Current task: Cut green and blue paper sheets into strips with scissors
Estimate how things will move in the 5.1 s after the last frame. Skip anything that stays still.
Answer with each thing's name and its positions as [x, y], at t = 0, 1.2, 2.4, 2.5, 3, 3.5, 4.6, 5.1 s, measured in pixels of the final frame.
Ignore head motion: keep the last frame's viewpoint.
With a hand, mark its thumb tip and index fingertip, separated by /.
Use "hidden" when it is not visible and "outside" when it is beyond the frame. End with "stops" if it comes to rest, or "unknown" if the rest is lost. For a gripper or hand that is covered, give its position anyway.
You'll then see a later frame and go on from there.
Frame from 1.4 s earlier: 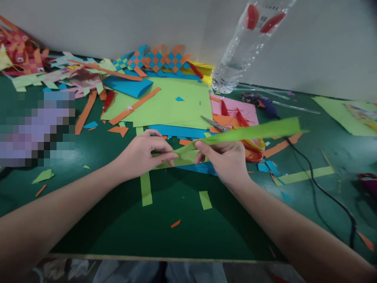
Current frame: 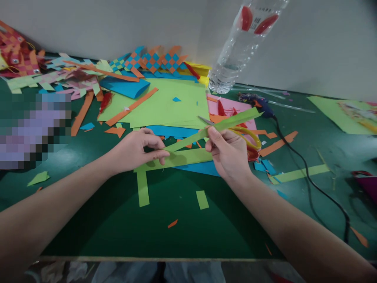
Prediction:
red and yellow handled scissors: [236, 132] [236, 132] [227, 133] [227, 133] [244, 120] [232, 137] [222, 156] [221, 155]
narrow green paper strip: [203, 134] [186, 136] [153, 163] [154, 164] [167, 155] [173, 155] [176, 159] [176, 161]
left hand: [173, 153]/[160, 163] [137, 110]/[132, 94] [164, 158]/[165, 154] [168, 162]/[168, 150] [164, 157]/[166, 159] [173, 156]/[175, 150] [171, 159]/[181, 153] [159, 154]/[184, 157]
right hand: [206, 128]/[211, 141] [199, 133]/[210, 144] [231, 140]/[232, 133] [232, 140]/[234, 132] [242, 137]/[252, 121] [232, 154]/[239, 131] [233, 160]/[224, 144] [231, 160]/[221, 142]

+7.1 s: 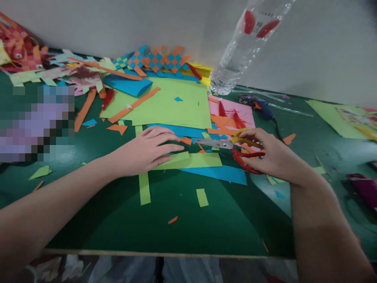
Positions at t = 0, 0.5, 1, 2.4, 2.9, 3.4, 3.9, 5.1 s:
red and yellow handled scissors: [232, 145] [226, 151] [219, 158] [211, 159] [206, 159] [214, 160] [215, 159] [217, 158]
narrow green paper strip: [174, 158] [174, 158] [173, 159] [171, 161] [169, 161] [173, 160] [164, 165] [172, 161]
left hand: [171, 157]/[181, 148] [170, 158]/[179, 148] [170, 157]/[180, 148] [160, 153]/[183, 156] [158, 152]/[182, 156] [172, 154]/[185, 153] [162, 159]/[182, 160] [163, 153]/[186, 156]
right hand: [239, 155]/[236, 138] [231, 164]/[230, 145] [227, 169]/[223, 151] [220, 167]/[214, 153] [216, 168]/[210, 155] [222, 167]/[216, 151] [223, 166]/[217, 151] [226, 163]/[218, 147]

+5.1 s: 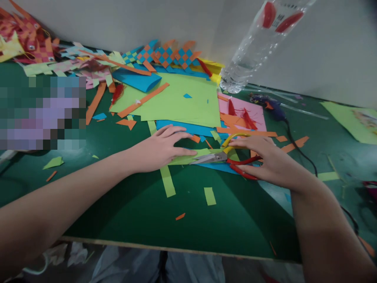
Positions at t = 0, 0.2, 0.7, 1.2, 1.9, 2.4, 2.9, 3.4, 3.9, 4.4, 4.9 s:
red and yellow handled scissors: [226, 157] [223, 157] [221, 158] [218, 159] [216, 161] [213, 160] [214, 161] [220, 159] [218, 158] [217, 158] [215, 159]
left hand: [171, 150]/[193, 154] [171, 150]/[194, 154] [172, 150]/[193, 154] [173, 151]/[194, 154] [174, 151]/[194, 154] [174, 150]/[194, 154] [175, 151]/[195, 154] [184, 154]/[192, 154] [178, 154]/[194, 153] [179, 154]/[193, 153] [176, 153]/[192, 153]
right hand: [235, 163]/[227, 147] [233, 163]/[226, 147] [230, 166]/[223, 150] [226, 168]/[221, 154] [224, 170]/[220, 156] [221, 170]/[217, 157] [223, 169]/[218, 155] [227, 167]/[222, 153] [228, 166]/[222, 152] [225, 166]/[221, 152] [224, 167]/[218, 154]

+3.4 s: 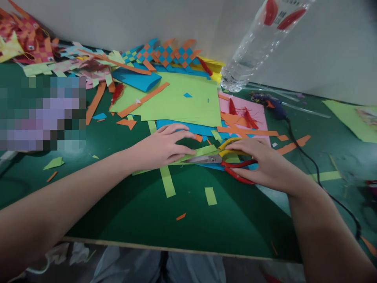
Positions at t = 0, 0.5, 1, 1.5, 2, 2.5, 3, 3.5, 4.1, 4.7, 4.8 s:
red and yellow handled scissors: [221, 159] [219, 158] [217, 158] [216, 159] [214, 159] stops
left hand: [184, 154]/[193, 154] [178, 154]/[195, 153] [179, 154]/[193, 153] [176, 153]/[193, 153] [180, 154]/[194, 153] stops

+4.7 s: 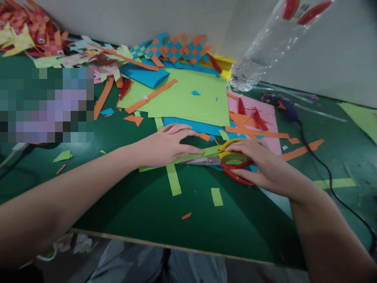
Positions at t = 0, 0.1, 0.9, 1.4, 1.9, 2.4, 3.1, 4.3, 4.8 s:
red and yellow handled scissors: [220, 160] [220, 160] [234, 158] [244, 156] [228, 170] [226, 169] [215, 166] [209, 165] [204, 165]

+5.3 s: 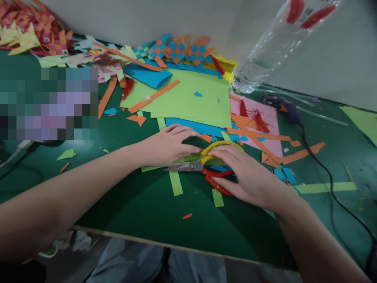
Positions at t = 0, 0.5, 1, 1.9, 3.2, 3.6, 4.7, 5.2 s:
red and yellow handled scissors: [202, 166] [198, 168] [192, 170] [187, 178] [252, 131] stops
narrow green paper strip: [186, 159] [186, 159] [185, 160] [185, 159] [205, 137] stops
left hand: [188, 154]/[197, 153] [188, 155]/[195, 153] [188, 154]/[197, 154] [188, 152]/[201, 146] [191, 158]/[195, 144] [191, 162]/[195, 145] [194, 156]/[187, 158] [194, 161]/[198, 151]
right hand: [212, 175]/[206, 159] [208, 176]/[201, 160] [203, 178]/[197, 160] [200, 184]/[192, 168] [232, 163]/[224, 157] [227, 158]/[223, 147] [223, 168]/[223, 165] [227, 163]/[222, 161]

